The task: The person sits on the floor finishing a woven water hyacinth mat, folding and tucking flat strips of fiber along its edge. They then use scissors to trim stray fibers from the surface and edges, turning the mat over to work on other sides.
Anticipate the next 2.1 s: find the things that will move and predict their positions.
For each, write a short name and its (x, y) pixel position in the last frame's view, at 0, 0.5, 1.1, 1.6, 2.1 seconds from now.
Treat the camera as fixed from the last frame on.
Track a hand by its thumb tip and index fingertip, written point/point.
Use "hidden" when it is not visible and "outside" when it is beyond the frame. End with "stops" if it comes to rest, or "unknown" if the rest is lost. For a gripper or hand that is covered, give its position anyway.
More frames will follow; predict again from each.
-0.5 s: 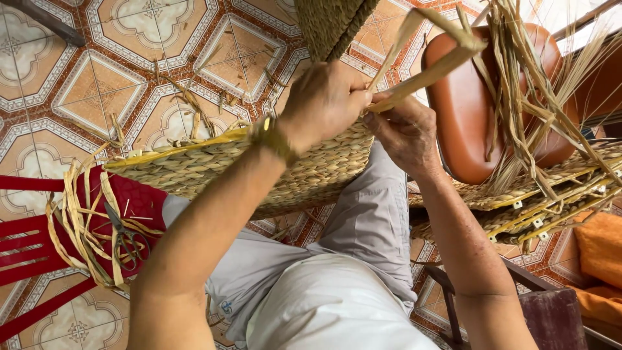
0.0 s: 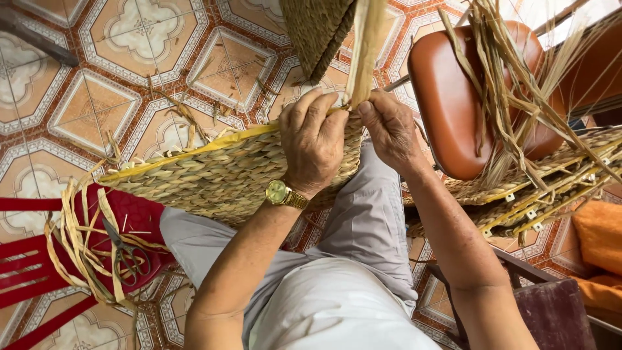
flat water hyacinth fiber strip: (364, 51) (339, 153) (346, 147) (362, 146) hidden
left hand: (346, 114)/(344, 111) (319, 240)/(319, 235) (334, 180)/(331, 187) (338, 202)/(333, 201) (141, 261)/(140, 260)
right hand: (361, 107)/(351, 105) (366, 101)/(371, 86) (375, 113)/(371, 108) (395, 96)/(390, 102) unknown

